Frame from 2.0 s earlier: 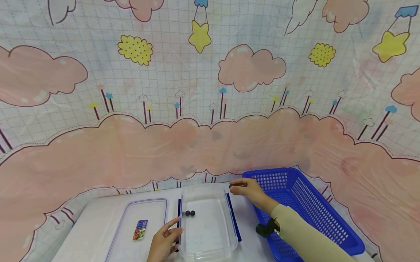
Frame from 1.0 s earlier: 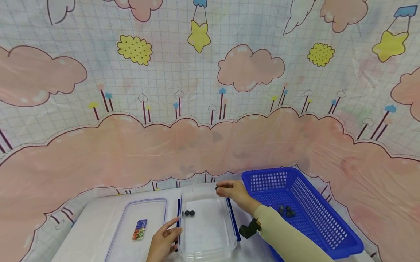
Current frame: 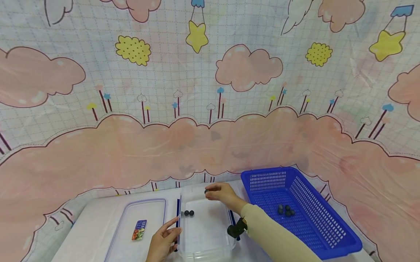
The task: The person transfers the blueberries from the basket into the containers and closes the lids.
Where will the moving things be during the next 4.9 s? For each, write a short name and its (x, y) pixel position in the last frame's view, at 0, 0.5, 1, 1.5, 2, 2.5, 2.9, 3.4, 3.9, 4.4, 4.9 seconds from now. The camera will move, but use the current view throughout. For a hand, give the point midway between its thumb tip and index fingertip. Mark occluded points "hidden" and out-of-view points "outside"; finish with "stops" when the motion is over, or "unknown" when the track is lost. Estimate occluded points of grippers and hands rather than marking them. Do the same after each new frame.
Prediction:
dark blueberry: (206, 191) (201, 194) (199, 198) (200, 205) (200, 209) (199, 211) stops
right hand: (201, 191) (196, 195) (195, 199) (195, 206) (195, 209) (196, 209) (195, 208) (203, 185) (261, 165) (281, 187) (285, 199)

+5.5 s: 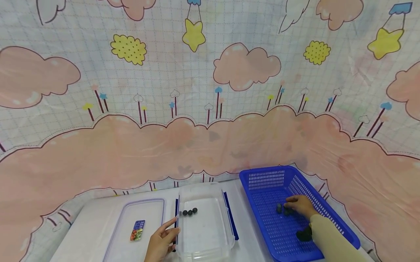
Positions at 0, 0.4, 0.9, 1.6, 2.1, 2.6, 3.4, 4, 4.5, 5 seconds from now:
dark blueberry: (286, 206) (286, 206) (285, 206) (285, 205) (285, 200) (284, 195) (275, 192) (265, 193) (258, 193) (254, 194)
right hand: (281, 202) (281, 204) (280, 204) (280, 204) (281, 200) (279, 194) (270, 192) (260, 192) (252, 192) (248, 194)

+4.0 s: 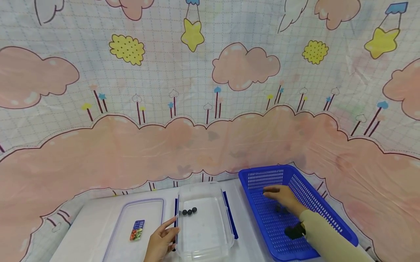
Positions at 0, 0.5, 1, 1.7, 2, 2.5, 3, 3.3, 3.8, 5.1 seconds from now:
dark blueberry: (264, 192) (257, 192) (253, 193) (250, 194) (249, 194) (243, 194) (240, 193) (238, 192) (232, 191) (225, 191)
right hand: (259, 192) (251, 192) (247, 193) (245, 194) (243, 193) (238, 194) (235, 193) (233, 191) (227, 191) (220, 191)

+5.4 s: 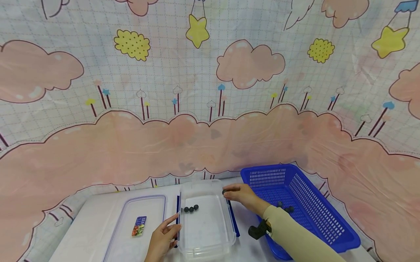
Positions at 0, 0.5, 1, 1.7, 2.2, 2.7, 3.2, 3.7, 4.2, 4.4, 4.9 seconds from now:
dark blueberry: (224, 192) (217, 193) (213, 194) (203, 193) (201, 194) (199, 200) (200, 204) (201, 206) (197, 213) stops
right hand: (219, 191) (213, 193) (209, 193) (199, 192) (196, 194) (195, 200) (197, 205) (197, 207) (196, 205) (196, 198) (243, 177)

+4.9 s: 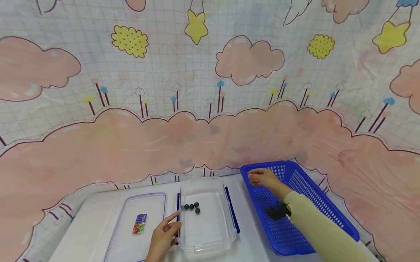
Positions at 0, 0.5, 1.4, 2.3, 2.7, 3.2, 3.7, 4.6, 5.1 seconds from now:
dark blueberry: (291, 205) (291, 205) (291, 204) (290, 203) (289, 201) (284, 196) (278, 195) (265, 194) (260, 194)
right hand: (243, 175) (285, 191) (286, 203) (286, 201) (285, 199) (281, 195) (274, 194) (261, 194) (255, 192)

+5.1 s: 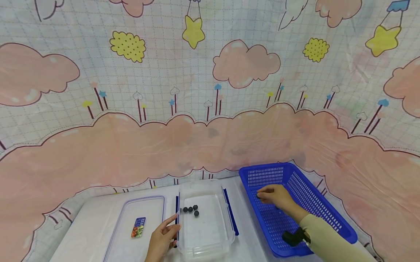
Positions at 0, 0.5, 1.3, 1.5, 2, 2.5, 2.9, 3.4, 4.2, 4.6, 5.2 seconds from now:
dark blueberry: (258, 195) (253, 194) (242, 195) (239, 195) (232, 197) (227, 198) (222, 200) (219, 201) (211, 201) (209, 200) (205, 199)
right hand: (253, 194) (249, 194) (238, 194) (234, 194) (228, 196) (223, 197) (218, 199) (215, 200) (207, 201) (204, 200) (200, 199)

